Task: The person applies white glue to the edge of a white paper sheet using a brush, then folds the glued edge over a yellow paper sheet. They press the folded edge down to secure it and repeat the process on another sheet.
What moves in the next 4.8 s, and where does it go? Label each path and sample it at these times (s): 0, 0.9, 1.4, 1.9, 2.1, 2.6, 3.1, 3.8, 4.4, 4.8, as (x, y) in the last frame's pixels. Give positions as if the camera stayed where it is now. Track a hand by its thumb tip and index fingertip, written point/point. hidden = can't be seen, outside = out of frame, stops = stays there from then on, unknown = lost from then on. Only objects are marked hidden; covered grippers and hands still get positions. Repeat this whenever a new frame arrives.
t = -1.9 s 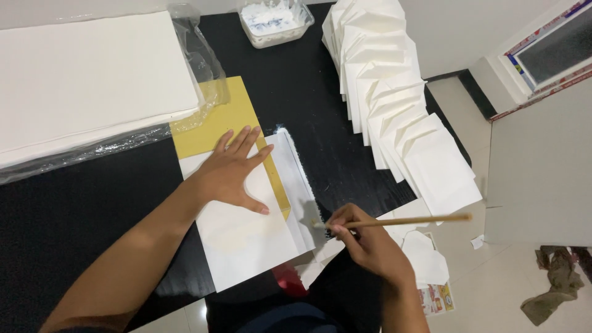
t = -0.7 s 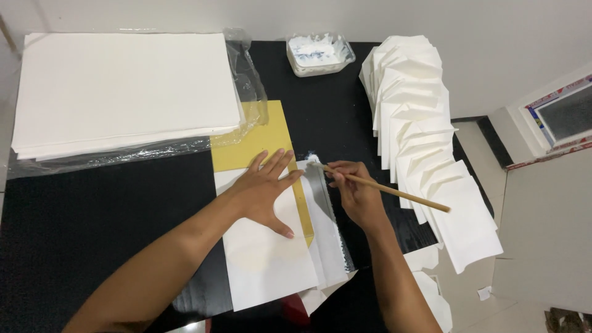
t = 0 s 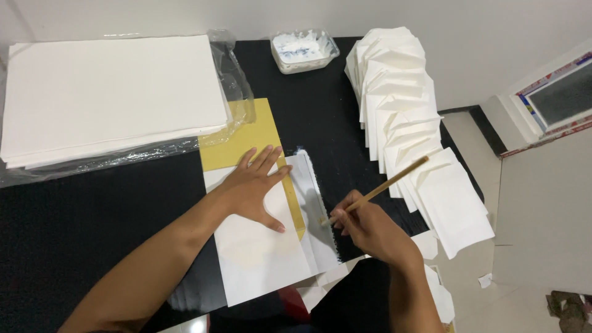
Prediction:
wooden glue brush: (375, 192) (387, 187) (368, 172) (370, 195) (366, 207) (376, 191) (369, 162) (353, 149) (367, 169) (378, 199)
right hand: (335, 211)/(335, 215) (332, 172)/(336, 173) (323, 172)/(325, 174) (339, 230)/(340, 232) (340, 243)/(344, 245) (340, 228)/(343, 228) (326, 185)/(327, 187) (316, 147)/(317, 149) (322, 172)/(325, 173) (332, 213)/(335, 214)

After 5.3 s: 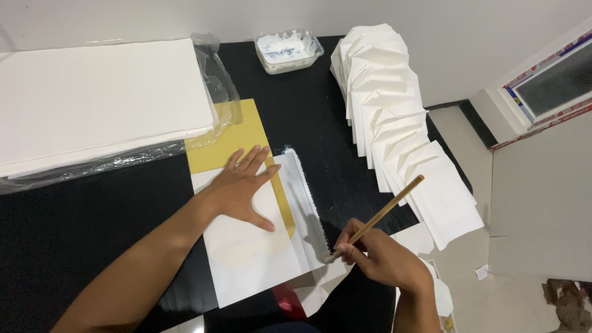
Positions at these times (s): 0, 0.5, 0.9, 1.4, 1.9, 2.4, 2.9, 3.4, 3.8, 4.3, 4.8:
wooden glue brush: (375, 220) (421, 184) (378, 48) (312, 52) (309, 66) stops
white paper sheet: (259, 231) (260, 231) (259, 227) (259, 219) (258, 225) (264, 231) stops
left hand: (274, 230)/(281, 166) (274, 232)/(280, 166) (276, 233)/(280, 166) (272, 232)/(281, 163) (272, 228)/(281, 163) (276, 232)/(282, 164) (277, 229)/(281, 163) (280, 223)/(278, 161) (277, 225)/(278, 159) (276, 227)/(277, 158) (265, 227)/(248, 169)
right hand: (338, 247)/(338, 252) (379, 193)/(359, 206) (340, 54)/(346, 51) (296, 40)/(293, 49) (289, 88)/(309, 79) (312, 272)/(313, 291) (313, 259)/(316, 276) (309, 256)/(311, 265) (305, 248)/(331, 230) (294, 218)/(319, 192) (288, 194)/(296, 180)

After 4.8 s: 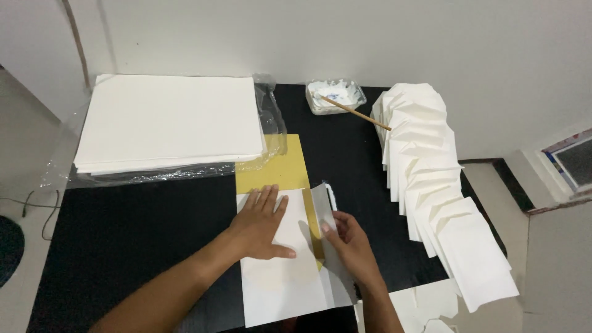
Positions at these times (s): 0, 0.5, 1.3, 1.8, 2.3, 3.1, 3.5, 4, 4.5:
left hand: (297, 254)/(287, 196) (297, 259)/(287, 200) (292, 258)/(306, 204) (303, 247)/(307, 203) (301, 223)/(305, 201) (267, 271)/(267, 241) (255, 315)/(256, 260) (277, 322)/(276, 269) (289, 318)/(285, 275)
right hand: (323, 225)/(330, 213) (341, 224)/(320, 211) (287, 264)/(299, 231) (282, 329)/(296, 275) (299, 290)/(304, 252) (323, 274)/(317, 245) (322, 284)/(316, 231) (307, 317)/(303, 269) (313, 302)/(300, 267)

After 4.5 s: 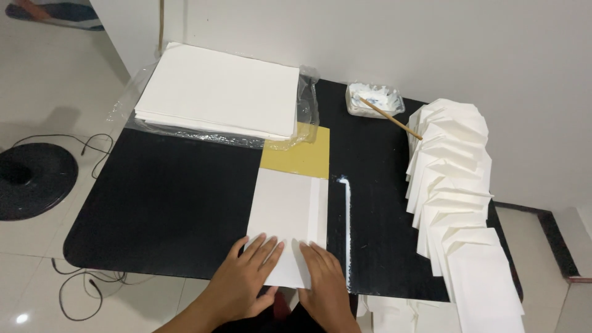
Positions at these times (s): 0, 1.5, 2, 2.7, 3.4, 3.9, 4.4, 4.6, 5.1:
left hand: (279, 287)/(285, 247) (272, 238)/(283, 231) (300, 221)/(283, 229) (306, 221)/(301, 223) (281, 237)/(288, 217) (279, 258)/(289, 222) (283, 285)/(291, 213) (285, 300)/(289, 214) (281, 283)/(282, 268)
right hand: (305, 283)/(300, 245) (309, 248)/(308, 227) (311, 244)/(315, 219) (313, 243)/(315, 227) (312, 244)/(314, 222) (307, 243)/(298, 219) (304, 257)/(298, 232) (285, 285)/(294, 248) (297, 288)/(287, 272)

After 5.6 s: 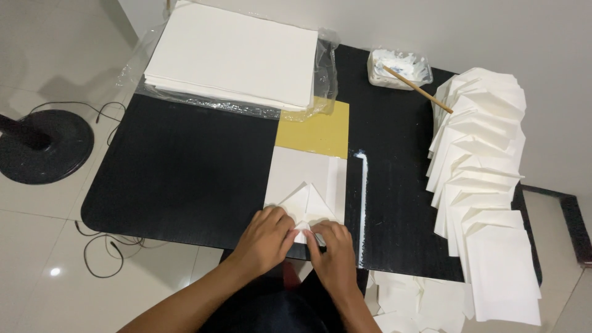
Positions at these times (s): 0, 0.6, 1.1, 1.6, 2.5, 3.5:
left hand: (297, 231)/(289, 235) (299, 225)/(291, 221) (298, 209)/(289, 185) (291, 202)/(292, 193) (288, 224)/(301, 224) (292, 216)/(297, 199)
right hand: (305, 235)/(310, 230) (307, 226)/(318, 213) (321, 209)/(329, 197) (324, 209)/(325, 203) (319, 235)/(303, 225) (314, 221)/(318, 198)

